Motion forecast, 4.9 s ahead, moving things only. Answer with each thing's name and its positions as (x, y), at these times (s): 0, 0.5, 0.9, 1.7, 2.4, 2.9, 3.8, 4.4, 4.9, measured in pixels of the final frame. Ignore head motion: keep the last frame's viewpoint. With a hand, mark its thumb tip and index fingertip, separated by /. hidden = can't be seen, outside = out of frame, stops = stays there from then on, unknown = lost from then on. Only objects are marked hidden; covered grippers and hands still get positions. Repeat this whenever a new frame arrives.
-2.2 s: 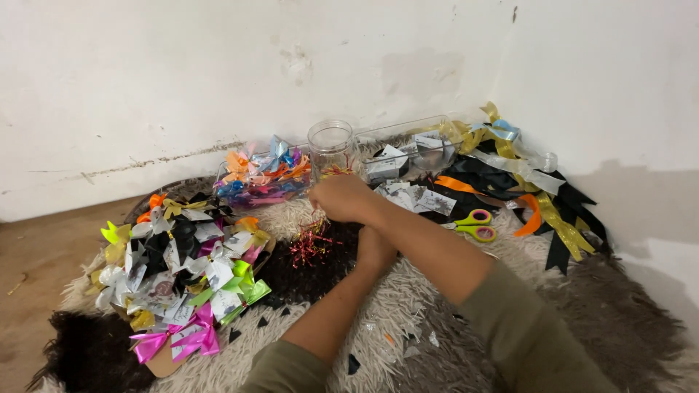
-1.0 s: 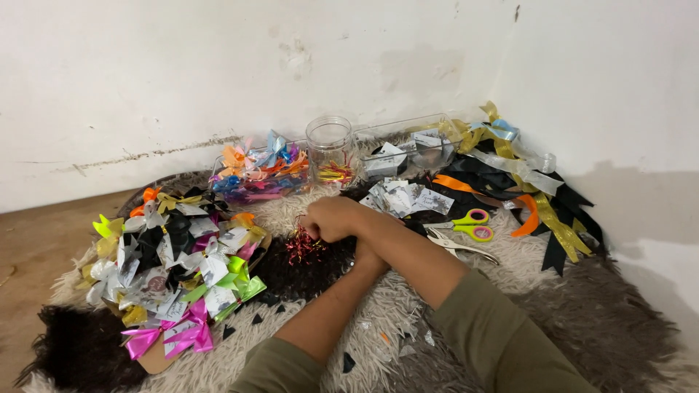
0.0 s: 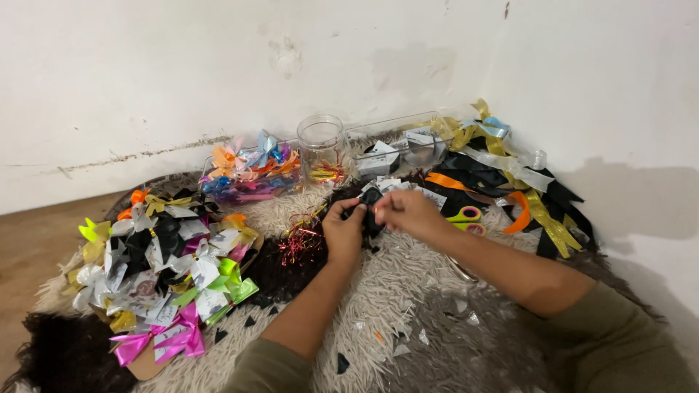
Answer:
black ribbon bow: (370, 210) (374, 206) (380, 208) (386, 216) (388, 217) (376, 213) (374, 223) stops
left hand: (363, 208)/(359, 202) (368, 203)/(363, 198) (375, 208)/(371, 204) (383, 215)/(375, 201) (382, 216)/(380, 206) (369, 213)/(367, 206) (375, 218)/(371, 215) (374, 217)/(375, 211) (376, 219)/(376, 212)
right hand: (377, 214)/(377, 212) (379, 215)/(378, 215) (377, 211)/(381, 218) (385, 209)/(381, 206) (387, 214)/(383, 213) (384, 229)/(385, 198) (379, 224)/(381, 227) (386, 215)/(382, 220) (381, 221)/(383, 223)

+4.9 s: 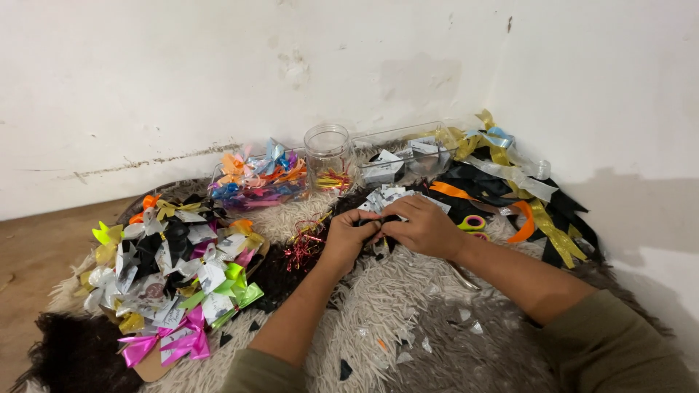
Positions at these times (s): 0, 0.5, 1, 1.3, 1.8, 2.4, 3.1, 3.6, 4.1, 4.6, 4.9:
black ribbon bow: (381, 229) (381, 233) (381, 230) (382, 228) (383, 226) (382, 229) (388, 232) (386, 233) (382, 233) (397, 228) (394, 230)
gold twist tie: (384, 240) (382, 224) (387, 236) (387, 233) (385, 233) (380, 233) (383, 221) (380, 222) (388, 221) stops
left hand: (380, 226)/(379, 218) (381, 224)/(380, 217) (384, 226)/(381, 219) (382, 225)/(378, 220) (381, 224)/(376, 219) (383, 227)/(378, 222) (385, 228)/(383, 219) (383, 228)/(383, 220) (386, 231)/(388, 225) (386, 230)/(392, 234) (387, 230)/(391, 226)

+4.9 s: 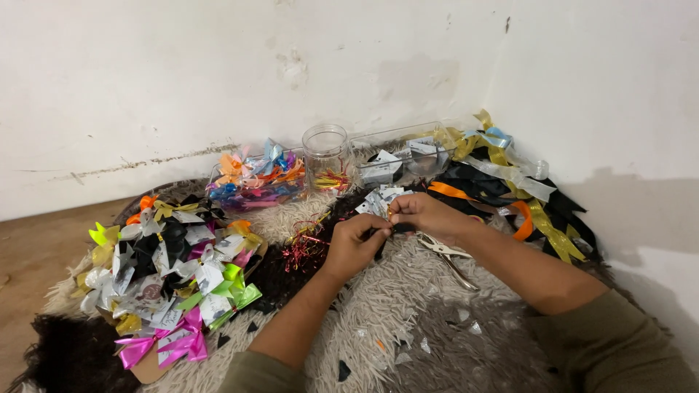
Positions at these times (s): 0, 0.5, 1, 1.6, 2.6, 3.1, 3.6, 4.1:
black ribbon bow: (393, 230) (385, 232) (378, 216) (383, 217) (389, 219) (386, 217) (386, 225) (382, 228)
gold twist tie: (389, 218) (386, 223) (373, 220) hidden hidden hidden hidden hidden
left hand: (386, 230)/(390, 227) (385, 232)/(381, 223) (370, 216)/(368, 210) (380, 219)/(377, 216) (380, 225)/(382, 220) (374, 222)/(375, 217) (387, 226)/(384, 218) (378, 218)/(376, 217)

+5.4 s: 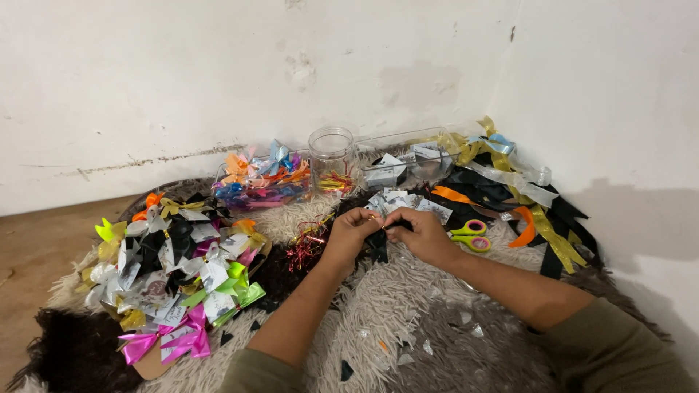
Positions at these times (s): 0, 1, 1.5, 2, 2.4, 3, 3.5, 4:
black ribbon bow: (383, 233) (385, 227) (379, 222) (384, 226) (414, 199) (412, 197) (403, 198) (395, 203)
left hand: (382, 219)/(379, 219) (389, 223)/(389, 221) (386, 227)/(383, 223) (389, 230)/(386, 227) (379, 226)/(380, 216) (401, 224)/(385, 198) (381, 213)/(386, 209) (381, 211)/(379, 209)
right hand: (392, 227)/(386, 225) (391, 219)/(391, 215) (386, 224)/(386, 209) (392, 220)/(388, 218) (414, 191)/(411, 188) (415, 187)/(414, 183) (406, 189)/(403, 188) (398, 202)/(397, 200)

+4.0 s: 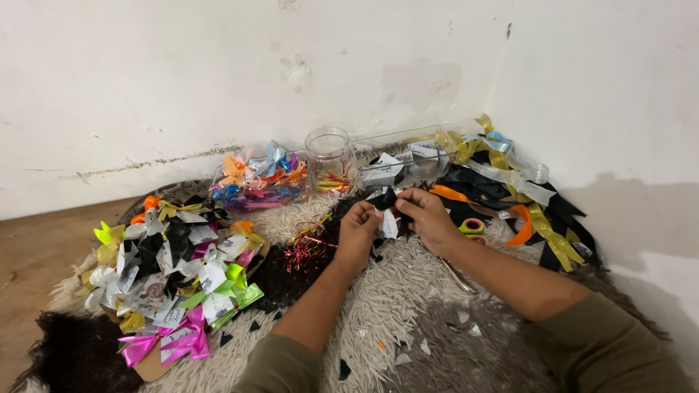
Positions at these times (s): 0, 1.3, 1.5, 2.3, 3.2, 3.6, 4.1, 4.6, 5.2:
black ribbon bow: (393, 204) (388, 217) stops
left hand: (379, 212)/(377, 210) (379, 222)/(378, 213) (382, 221)/(380, 214) (382, 221)/(381, 216) (393, 224)/(383, 216) (392, 223)/(382, 216) stops
right hand: (396, 202)/(395, 201) (391, 213)/(389, 211) (391, 216)/(390, 211) (392, 216)/(389, 215) (395, 215)/(392, 215) (395, 212)/(390, 213) (392, 213)/(387, 215) (388, 215)/(385, 215) (392, 212)/(391, 210)

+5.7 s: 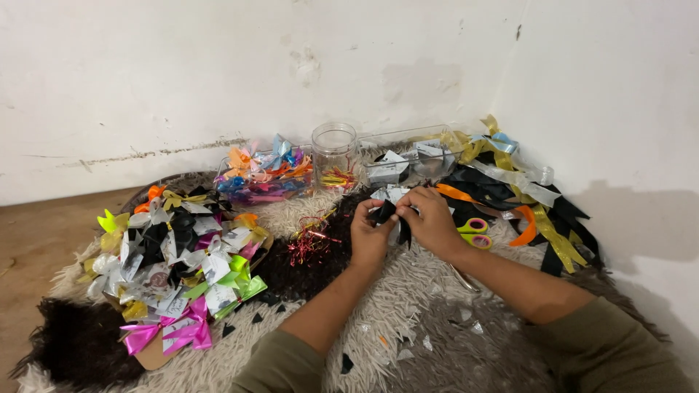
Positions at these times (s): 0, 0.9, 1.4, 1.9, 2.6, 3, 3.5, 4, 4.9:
black ribbon bow: (393, 216) (373, 209) (293, 189) (225, 216) (185, 226) stops
white printed paper tag: (394, 229) (376, 221) hidden hidden hidden hidden hidden hidden hidden
orange ribbon strip: (530, 213) (530, 213) (530, 213) (530, 213) (530, 213) (530, 213) (530, 213) (458, 195) (396, 240)
left hand: (400, 219)/(383, 204) (372, 211)/(364, 197) (279, 193)/(286, 177) (217, 203)/(213, 197) (393, 270)/(403, 265) (399, 266)/(407, 261) (397, 265)/(405, 260) (398, 265)/(406, 260) (402, 231)/(399, 221)
right hand: (397, 207)/(396, 211) (367, 327)/(373, 324) (368, 324)/(372, 324) (367, 324)/(370, 321) (411, 284)/(409, 282) (459, 188)/(462, 182) (478, 172)/(478, 169) (471, 202)/(458, 193) (396, 230)/(391, 237)

